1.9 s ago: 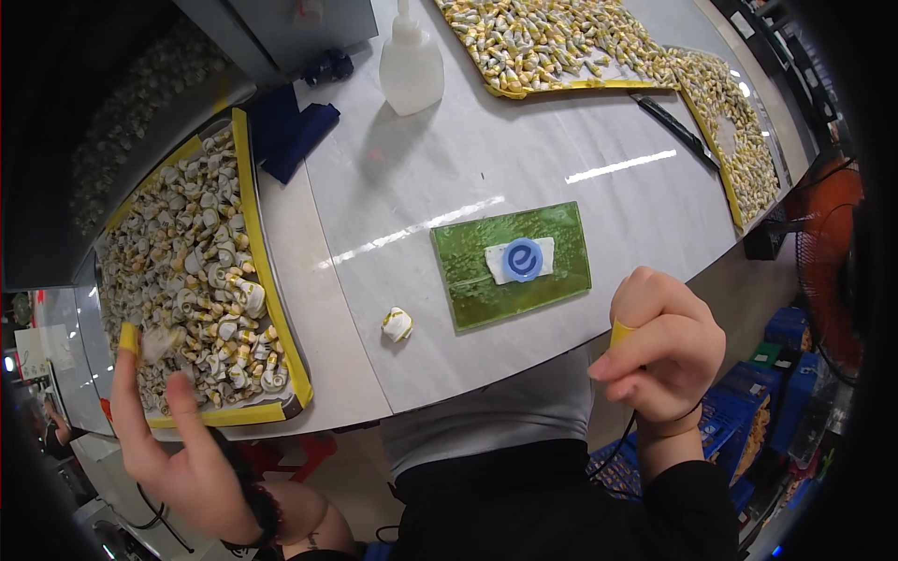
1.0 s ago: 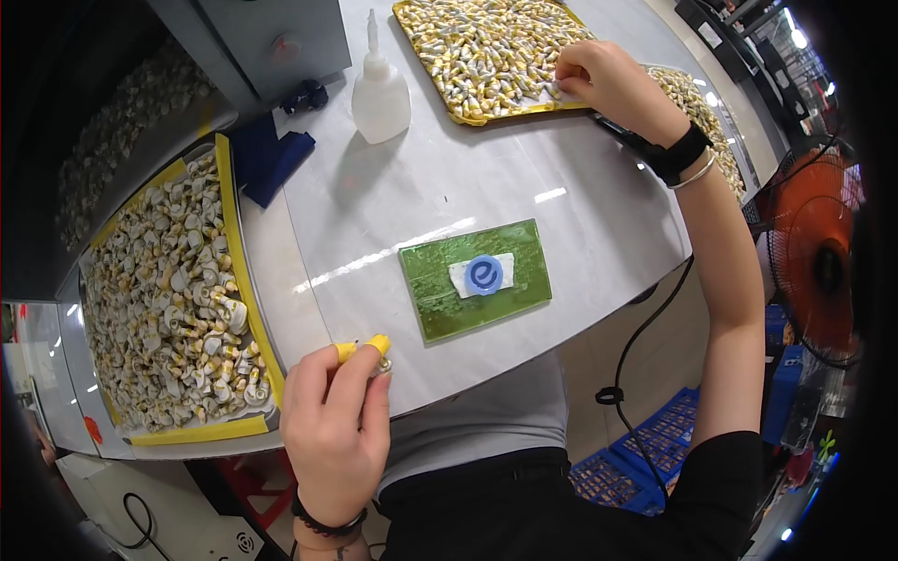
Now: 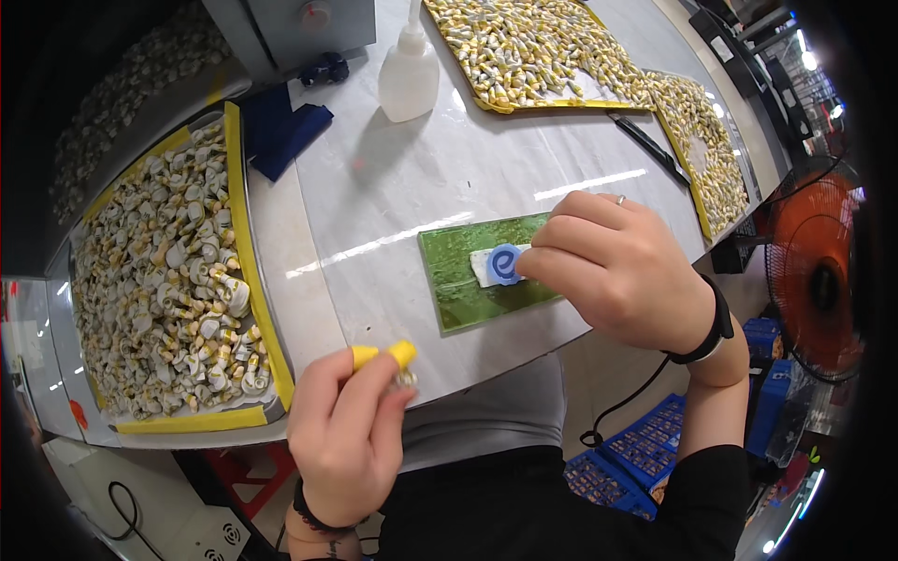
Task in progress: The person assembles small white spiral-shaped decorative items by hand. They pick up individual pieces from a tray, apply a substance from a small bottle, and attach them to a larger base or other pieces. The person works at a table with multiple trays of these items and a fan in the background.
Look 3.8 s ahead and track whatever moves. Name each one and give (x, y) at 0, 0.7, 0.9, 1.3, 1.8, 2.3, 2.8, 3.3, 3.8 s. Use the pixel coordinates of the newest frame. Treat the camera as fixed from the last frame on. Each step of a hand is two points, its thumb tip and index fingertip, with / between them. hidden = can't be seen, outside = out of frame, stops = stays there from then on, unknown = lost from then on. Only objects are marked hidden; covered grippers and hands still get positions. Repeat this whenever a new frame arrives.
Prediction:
white and gold figurine torso: (404, 379) (473, 428) (478, 444) (476, 430) (415, 446) (464, 467) (483, 427) hidden hidden
small white and gold figurine limb: (522, 262) (513, 339) (508, 372) (496, 431) (463, 456) (532, 461) (536, 406) (544, 373) (548, 376)
left hand: (413, 398)/(392, 364) (443, 432)/(482, 408) (450, 429)/(489, 427) (482, 452)/(484, 406) (475, 495)/(412, 404) (536, 495)/(475, 409) (514, 433)/(451, 379) (499, 395)/(494, 372) (510, 393)/(496, 366)
right hand: (561, 280)/(536, 261) (518, 408)/(508, 416) (512, 413)/(503, 421) (534, 423)/(521, 417) (502, 485)/(488, 426) (448, 493)/(402, 453) (434, 472)/(404, 446) (445, 471)/(415, 449) (444, 477)/(418, 450)

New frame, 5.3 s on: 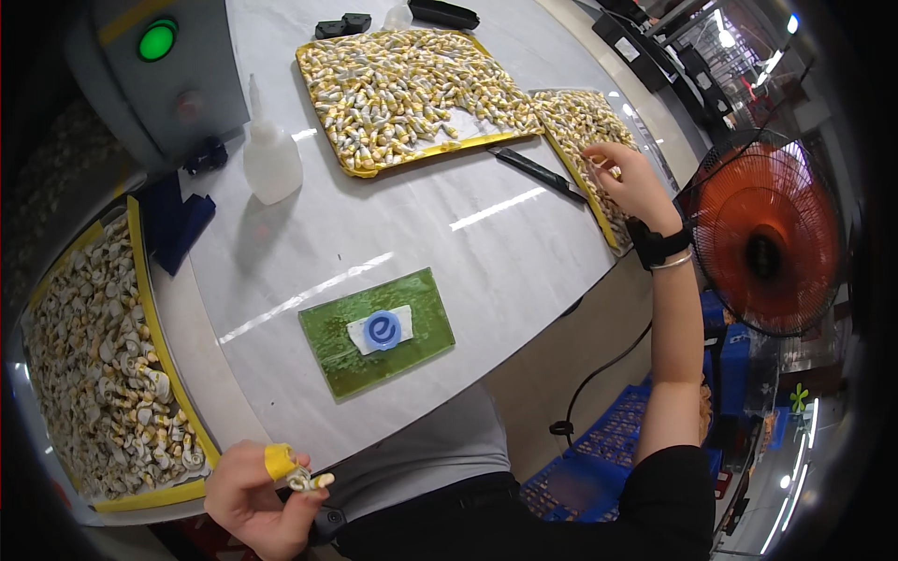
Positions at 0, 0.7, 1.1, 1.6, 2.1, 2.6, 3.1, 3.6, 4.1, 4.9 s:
white and gold figurine torso: (299, 480) (312, 452) (313, 446) (326, 485) (312, 485) (314, 481) (348, 499) (382, 506) (374, 496) (371, 497)
small white and gold figurine limb: (321, 481) (340, 451) (342, 444) (356, 485) (340, 487) (342, 485) (377, 506) (410, 507) (402, 500) (387, 513)
small white and gold figurine limb: hidden hidden hidden (447, 310) (410, 330) (397, 400) (381, 482) (377, 494) (376, 484) (374, 502)
left hand: (310, 488)/(277, 460) (334, 466)/(293, 440) (334, 463)/(288, 434) (351, 495)/(299, 460) (341, 502)/(293, 462) (345, 500)/(298, 462) (384, 518)/(335, 479) (400, 507)/(364, 486) (401, 493)/(358, 476) (385, 505)/(368, 487)
right hand: (596, 169)/(589, 155) (612, 148)/(613, 143) (609, 214)/(586, 193) (479, 305)/(451, 294) (438, 325)/(419, 321) (428, 333)/(408, 329) (408, 463)/(380, 463) (395, 484)/(378, 480) (393, 482)/(381, 471) (386, 508)/(373, 495)

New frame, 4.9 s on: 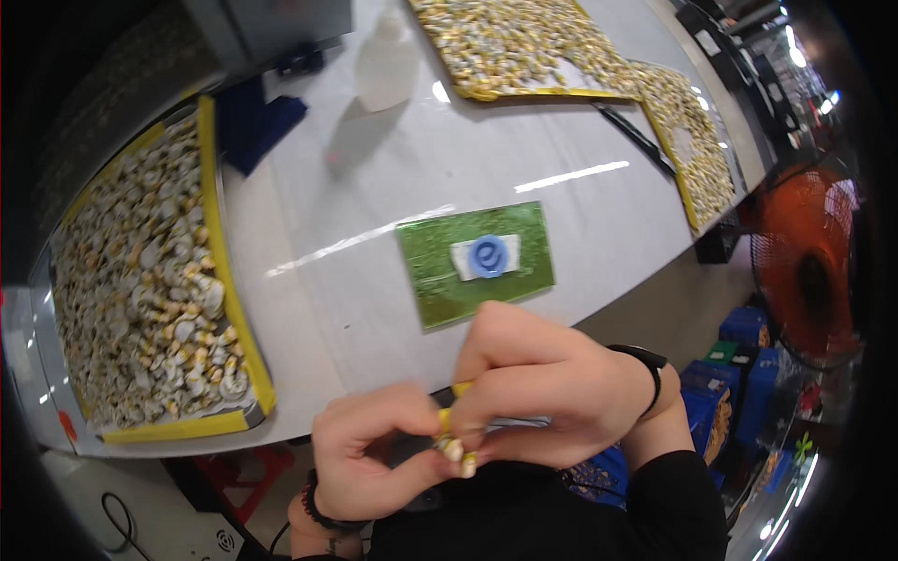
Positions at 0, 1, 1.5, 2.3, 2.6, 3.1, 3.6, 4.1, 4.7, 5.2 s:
white and gold figurine torso: hidden hidden hidden hidden hidden hidden hidden (446, 450) (428, 431) (467, 429)
small white and gold figurine limb: hidden hidden hidden hidden hidden hidden hidden hidden (567, 78) (577, 110)
left hand: (461, 455)/(444, 433) (461, 456)/(437, 447) (552, 418)/(557, 404) (154, 498)/(133, 429) (60, 142)/(62, 133) (121, 114)/(113, 104) (90, 106)/(100, 113) (459, 468)/(473, 434) (406, 445)/(453, 415) (454, 460)/(483, 394)
right hand: (470, 458)/(465, 440) (455, 525)/(409, 477) (410, 519)/(367, 468) (496, 464)/(479, 414) (516, 443)/(514, 413) (582, 396)/(579, 376) (653, 325)/(667, 308) (567, 76)/(569, 72) (573, 81)/(578, 76) (586, 66)/(586, 60)

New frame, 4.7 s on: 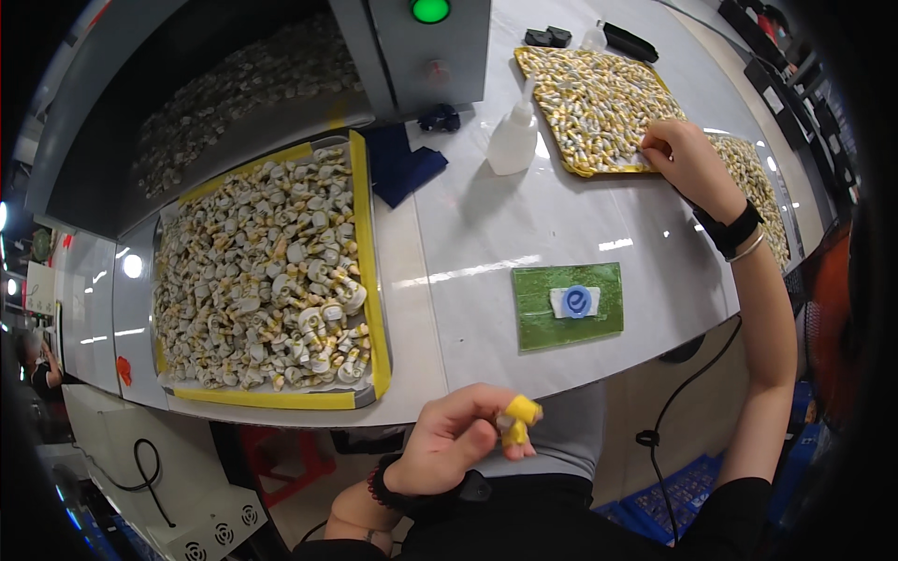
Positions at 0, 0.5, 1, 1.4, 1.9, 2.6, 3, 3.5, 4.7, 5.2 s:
white and gold figurine torso: (507, 425) (538, 424) (537, 425) (505, 415) (525, 409) (524, 385) (522, 395) (523, 403) (527, 420) (528, 420)
small white and gold figurine limb: (644, 150) (650, 182) (655, 224) (656, 241) (656, 263) (636, 277) (623, 303) hidden (610, 318) (609, 318)
left hand: (488, 432)/(527, 417) (525, 446)/(554, 400) (523, 447)/(558, 401) (488, 429)/(521, 391) (501, 426)/(538, 391) (505, 395)/(540, 371) (506, 402)/(539, 381) (506, 415)/(537, 391) (512, 433)/(537, 410) (517, 433)/(537, 414)
right hand: (649, 154)/(653, 149) (660, 139)/(661, 132) (667, 230)/(666, 224) (670, 270)/(649, 255) (673, 259)/(676, 251) (654, 276)/(654, 259) (643, 303)/(642, 299) (638, 308)/(639, 306) (630, 323)/(633, 314) (630, 322)/(631, 315)

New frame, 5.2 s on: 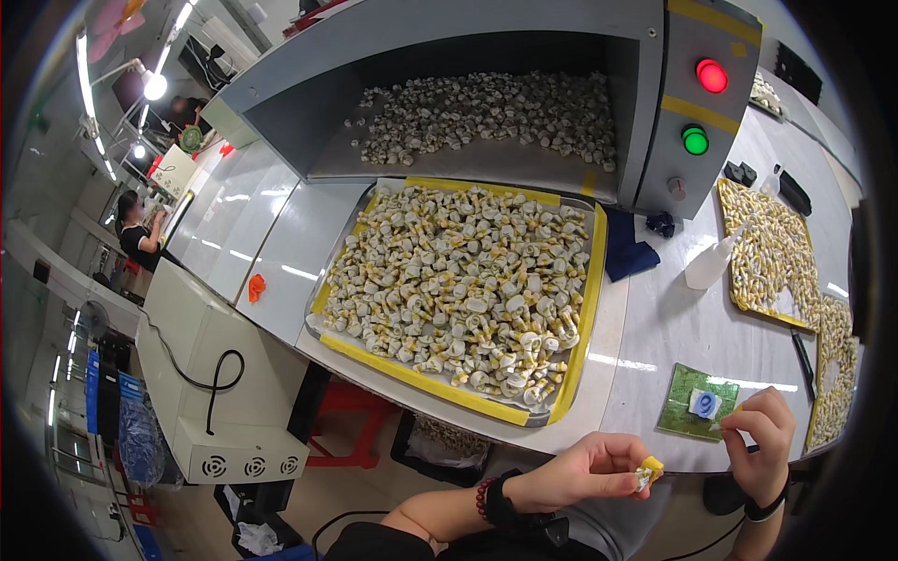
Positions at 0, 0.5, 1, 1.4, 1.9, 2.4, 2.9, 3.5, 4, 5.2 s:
white and gold figurine torso: (643, 478) (643, 484) (618, 495) (615, 491) (632, 490) (639, 501) (644, 497) (619, 465) (616, 461) (620, 455)
small white and gold figurine limb: (717, 425) (712, 416) (706, 407) (701, 400) (661, 472) (663, 483) (665, 495) (622, 471) (618, 467) (626, 465)
small white and gold figurine limb: hidden hidden hidden hidden hidden hidden hidden hidden (834, 374) (723, 406)
left hand: (634, 484)/(647, 478) (631, 486)/(645, 479) (603, 496)/(624, 491) (603, 485)/(618, 488) (626, 468)/(630, 495) (636, 490)/(648, 488) (642, 513)/(656, 479) (619, 488)/(628, 448) (615, 479)/(624, 444) (629, 479)/(616, 445)
right hand: (728, 433)/(733, 426) (732, 423)/(736, 418) (725, 419)/(721, 408) (716, 415)/(715, 405) (679, 472)/(679, 464) (670, 484)/(669, 473) (678, 501)/(686, 484) unknown

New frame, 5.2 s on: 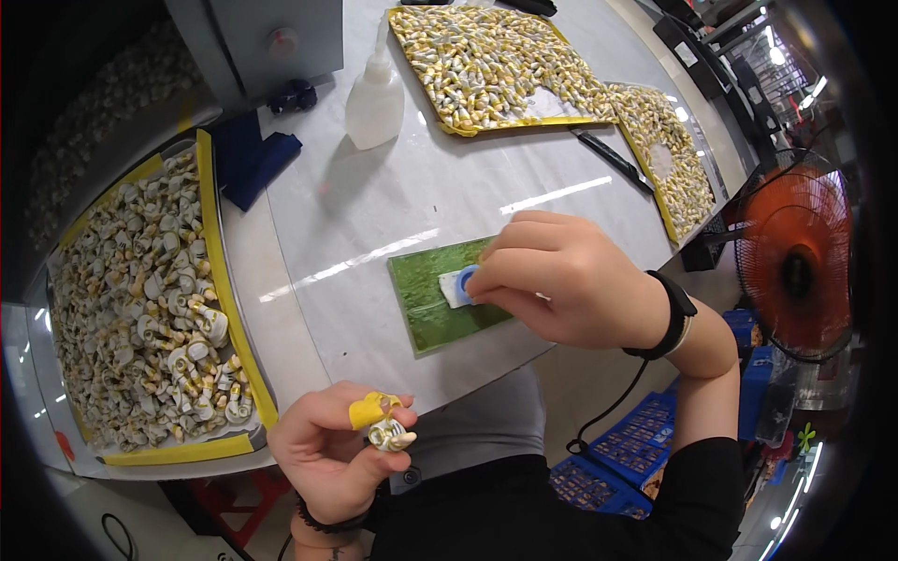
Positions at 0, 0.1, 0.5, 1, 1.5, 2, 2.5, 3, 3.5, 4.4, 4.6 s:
white and gold figurine torso: (384, 433) (394, 445) (453, 459) (465, 465) (446, 449) (473, 473) (471, 468) (477, 456) (155, 391) hidden hidden
small white and gold figurine limb: (403, 440) (415, 452) (483, 469) (495, 471) (439, 479) (493, 495) (494, 487) (492, 475) (168, 409) hidden hidden
small white and gold figurine limb: (512, 274) (475, 300) (473, 445) (478, 447) (464, 473) (476, 484) (478, 475) (479, 461) (175, 401) hidden hidden
left hand: (419, 459)/(372, 419) (427, 465)/(381, 426) (471, 468)/(439, 438) (484, 466)/(453, 448) (482, 467)/(448, 419) (486, 501)/(485, 472) (482, 491)/(480, 463) (484, 475)/(478, 444) (188, 436)/(141, 377) (79, 341)/(62, 302) (82, 351)/(64, 302)
right hand: (498, 291)/(492, 286) (504, 309)/(501, 302) (493, 439)/(492, 432) (490, 441)/(502, 438) (500, 455)/(494, 438) (499, 494)/(489, 475) (500, 486)/(495, 467) (514, 478)/(504, 450) (544, 465)/(536, 421) (540, 418)/(542, 398) (536, 420)/(539, 401)

